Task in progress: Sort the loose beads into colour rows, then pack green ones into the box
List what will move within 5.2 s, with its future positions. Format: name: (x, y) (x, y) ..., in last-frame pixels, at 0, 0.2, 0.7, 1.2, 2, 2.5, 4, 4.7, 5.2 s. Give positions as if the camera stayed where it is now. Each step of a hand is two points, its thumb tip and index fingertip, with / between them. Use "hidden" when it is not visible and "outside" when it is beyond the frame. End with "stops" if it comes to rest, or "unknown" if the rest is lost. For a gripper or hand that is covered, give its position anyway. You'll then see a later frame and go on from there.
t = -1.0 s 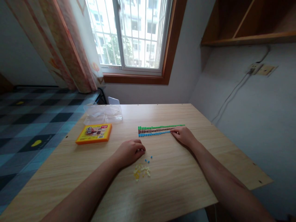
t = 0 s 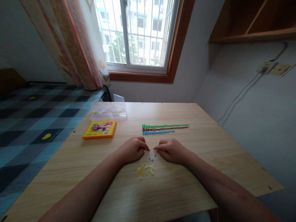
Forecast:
small blue bead: (149, 150) (151, 151) (151, 151) (152, 150) (176, 133) (176, 130) (174, 131) hidden hidden
small blue bead: (155, 155) (155, 155) (155, 155) (155, 155) (155, 155) (155, 155) (155, 155) (155, 156) (181, 133)
left hand: (141, 150)/(149, 152) (142, 151)/(151, 153) (143, 151)/(152, 153) (143, 151)/(151, 153) (142, 146)/(149, 148) (143, 147)/(148, 148) (144, 149)/(147, 152) (146, 157)/(151, 160) (148, 154)/(149, 158)
right hand: (158, 152)/(154, 152) (157, 153)/(152, 152) (157, 153)/(152, 153) (157, 152)/(154, 153) (178, 135)/(176, 137) (178, 131)/(175, 130) (177, 132)/(173, 131) (158, 157)/(155, 159) (183, 134)/(181, 136)

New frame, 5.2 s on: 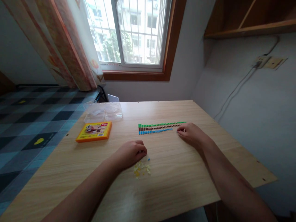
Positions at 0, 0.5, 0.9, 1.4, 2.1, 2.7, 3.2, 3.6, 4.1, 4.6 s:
small blue bead: (149, 160) (149, 160) (149, 160) (149, 160) (149, 160) (149, 160) (149, 160) (149, 160) (170, 133) (176, 129)
right hand: (180, 132)/(177, 134) (179, 128)/(175, 128) (177, 130)/(175, 130) (176, 129)/(174, 130) (175, 129)/(173, 129) (175, 129)/(172, 128) (161, 145)/(158, 147) (153, 160)/(149, 161) (171, 134)/(169, 135) (177, 129)/(176, 130)

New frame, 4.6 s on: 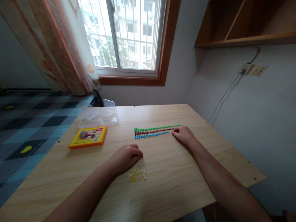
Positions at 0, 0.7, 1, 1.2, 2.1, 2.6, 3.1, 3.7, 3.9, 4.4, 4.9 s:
small blue bead: hidden hidden hidden hidden hidden (146, 157) (145, 158) (172, 140) (175, 133) (172, 131) (171, 131)
left hand: (140, 157)/(142, 161) (140, 157)/(142, 161) (140, 157)/(142, 160) (140, 157)/(142, 161) (140, 157)/(142, 160) (142, 155)/(146, 157) (139, 153)/(142, 154) stops
right hand: (173, 132)/(173, 134) (173, 133)/(171, 133) (172, 132)/(169, 132) (172, 132)/(169, 132) (171, 132)/(169, 132) (161, 141)/(160, 142) (149, 160)/(146, 160) (174, 141)/(173, 144) (176, 133)/(174, 135) (173, 132)/(171, 132) (172, 132)/(171, 131)

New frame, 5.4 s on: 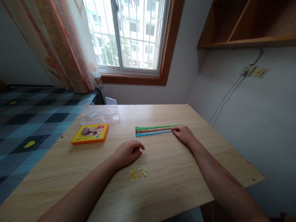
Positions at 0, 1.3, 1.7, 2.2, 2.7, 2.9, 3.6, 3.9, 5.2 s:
left hand: (139, 153)/(144, 151) (134, 157)/(131, 157) (132, 166)/(129, 160) (132, 169)/(129, 162) (130, 168)/(128, 161) (125, 168)/(121, 163) (128, 183)/(122, 177) (134, 177)/(123, 175) (133, 161)/(125, 164)
right hand: (173, 131)/(171, 131) (154, 149)/(155, 152) (149, 142)/(155, 148) (144, 159)/(142, 161) (142, 169)/(138, 168) (142, 169)/(138, 168) (145, 164)/(147, 168) (149, 166)/(149, 169) (142, 166)/(136, 163)

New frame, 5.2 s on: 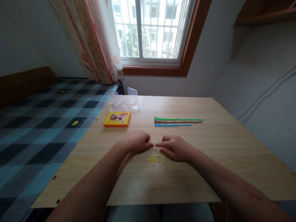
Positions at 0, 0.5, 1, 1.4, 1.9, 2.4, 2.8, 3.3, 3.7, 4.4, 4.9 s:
bunch of pale cream beads: (159, 154) (160, 155) (163, 156) (163, 155) (163, 153) (164, 152) (164, 152) (160, 150) (158, 148) (160, 148) (158, 146)
left hand: (152, 146)/(145, 147) (158, 151)/(149, 149) (159, 157)/(150, 151) (159, 156)/(152, 151) (159, 154)/(152, 151) (161, 155)/(153, 152) (161, 154)/(154, 151) (155, 142)/(146, 145) (152, 145)/(143, 148) (160, 152)/(152, 149) (154, 141)/(146, 143)
right hand: (161, 151)/(155, 147) (166, 155)/(163, 155) (166, 165)/(171, 159) (166, 163)/(171, 159) (166, 158)/(171, 156) (171, 150)/(169, 151) (172, 155)/(168, 157) (167, 153)/(168, 152) (164, 155)/(168, 151) (164, 149)/(170, 150) (161, 168)/(156, 167)

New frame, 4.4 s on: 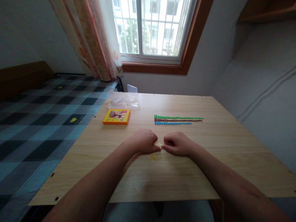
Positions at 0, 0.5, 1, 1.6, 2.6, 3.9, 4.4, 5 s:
left hand: (160, 149)/(151, 147) (154, 139)/(146, 141) (151, 140)/(142, 143) (142, 155)/(139, 150) (146, 157)/(142, 152) (152, 159)/(147, 159) (157, 161)/(153, 160) (151, 143)/(147, 144)
right hand: (164, 147)/(170, 148) (161, 165)/(155, 165) (167, 166)/(167, 171) (182, 153)/(179, 155) (167, 140)/(163, 140) (167, 156)/(164, 157) (165, 156)/(163, 159) (166, 141)/(165, 144)

